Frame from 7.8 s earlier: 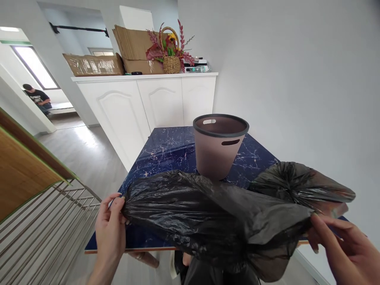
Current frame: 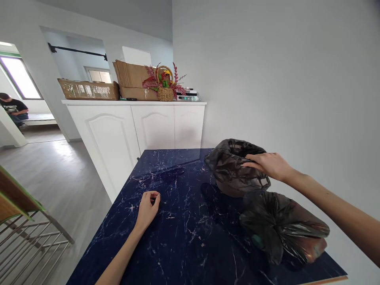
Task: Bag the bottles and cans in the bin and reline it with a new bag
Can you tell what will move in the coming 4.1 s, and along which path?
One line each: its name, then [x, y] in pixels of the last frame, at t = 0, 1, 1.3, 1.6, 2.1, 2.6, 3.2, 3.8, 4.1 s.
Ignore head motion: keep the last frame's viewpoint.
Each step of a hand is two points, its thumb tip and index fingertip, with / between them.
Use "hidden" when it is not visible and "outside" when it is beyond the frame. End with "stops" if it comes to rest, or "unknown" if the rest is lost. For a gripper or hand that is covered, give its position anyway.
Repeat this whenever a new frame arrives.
black bin liner: [236, 165] [253, 162] stops
mauve plastic waste bin: [237, 173] [251, 170] stops
left hand: [160, 194]/[159, 195] [167, 197]/[167, 197] [168, 196]/[167, 198] [168, 197]/[167, 198] [174, 210]/[173, 210] [170, 243]/[169, 237] stops
right hand: [243, 164]/[246, 163] [209, 229]/[205, 229] [210, 235]/[205, 233] [212, 233]/[205, 233] [212, 233]/[206, 233] [212, 234]/[206, 235] [212, 245]/[204, 238] [223, 254]/[213, 245] [297, 237]/[290, 227]

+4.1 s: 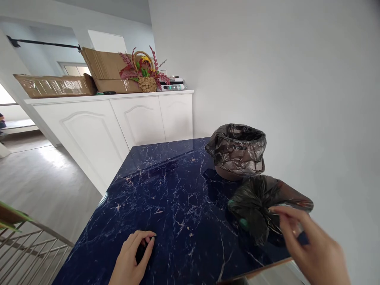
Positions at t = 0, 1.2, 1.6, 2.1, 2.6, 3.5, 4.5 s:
black bag of recyclables: [267, 207] [225, 216] [206, 220] [205, 224] [182, 202] [175, 202] [174, 212]
left hand: [154, 241]/[154, 237] [155, 242]/[155, 237] [153, 243]/[154, 239] [185, 224]/[192, 214] [169, 202]/[171, 200] [143, 196]/[141, 193] [154, 229]/[152, 237]
right hand: [277, 221]/[271, 211] [254, 207]/[256, 197] [254, 207]/[250, 204] [225, 218]/[221, 206] [200, 196]/[195, 183] [206, 202]/[194, 202] [196, 214]/[194, 224]

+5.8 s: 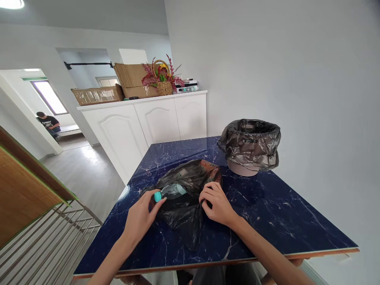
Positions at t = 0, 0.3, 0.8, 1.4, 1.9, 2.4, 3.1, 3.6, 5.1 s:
black bag of recyclables: [185, 196] [183, 198] [183, 199] [183, 198] [182, 197] [182, 194] [182, 192] [176, 216] [180, 220]
clear bottle with teal cap: [170, 192] [121, 198] [119, 185] [121, 181] stops
clear bottle with teal cap: hidden hidden hidden hidden hidden [161, 187] [159, 182] [107, 212] [104, 197]
left hand: [163, 199]/[160, 193] [110, 177]/[113, 175] [112, 167]/[110, 167] [122, 169]/[102, 162] [173, 206]/[179, 203] [157, 191]/[156, 182] [160, 182]/[157, 174] [69, 191]/[80, 188] [119, 209]/[121, 205]
right hand: [205, 200]/[201, 205] [205, 200]/[201, 205] [205, 200]/[201, 206] [205, 200]/[200, 204] [203, 200]/[199, 203] [202, 199]/[199, 202] [204, 195]/[199, 196] [204, 194]/[200, 196] [204, 211]/[203, 216]

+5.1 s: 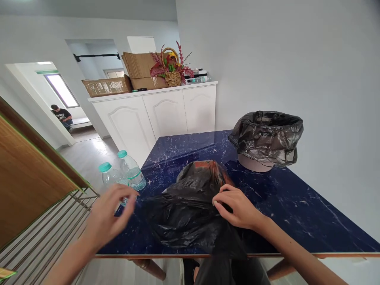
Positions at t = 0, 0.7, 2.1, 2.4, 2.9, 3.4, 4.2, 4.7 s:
black bag of recyclables: [191, 210] [217, 198] [221, 206] stops
orange soda can: hidden [220, 177] [244, 180] [254, 177] [189, 176] [148, 189] [141, 189] [141, 189]
orange soda can: hidden hidden [211, 169] [195, 169] [188, 163] [184, 168] [177, 176] [169, 159]
left hand: [133, 196]/[135, 193] [201, 170]/[198, 171] [211, 179]/[211, 171] [193, 170]/[201, 166] [190, 176]/[193, 173] unknown
right hand: [216, 202]/[215, 208] [235, 197]/[231, 192] [243, 190]/[239, 178] [256, 182]/[250, 176] [190, 186]/[193, 169] [141, 194]/[148, 178] [193, 176]/[175, 171] [177, 167]/[174, 154]

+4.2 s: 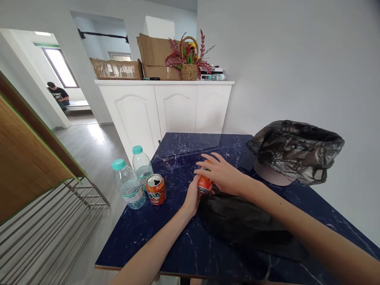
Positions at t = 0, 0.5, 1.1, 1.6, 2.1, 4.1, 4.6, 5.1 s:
black bag of recyclables: [249, 222] [249, 222] [249, 222] [249, 222] [249, 222] [248, 229] [242, 204] [224, 209]
orange soda can: [206, 181] [195, 159] [169, 170] [161, 172] [157, 171] [217, 176] [217, 176] hidden
left hand: [200, 172]/[210, 179] [193, 171]/[206, 180] [199, 176]/[208, 183] [203, 181]/[208, 182] [203, 180]/[209, 184] [230, 177]/[218, 183] [222, 156]/[222, 156] [214, 132]/[208, 135]
right hand: [214, 181]/[194, 173] [196, 169]/[194, 154] [175, 179]/[175, 164] [169, 186]/[166, 167] [170, 184]/[162, 160] [256, 244]/[246, 222] [262, 208]/[277, 181] [267, 192]/[253, 191]

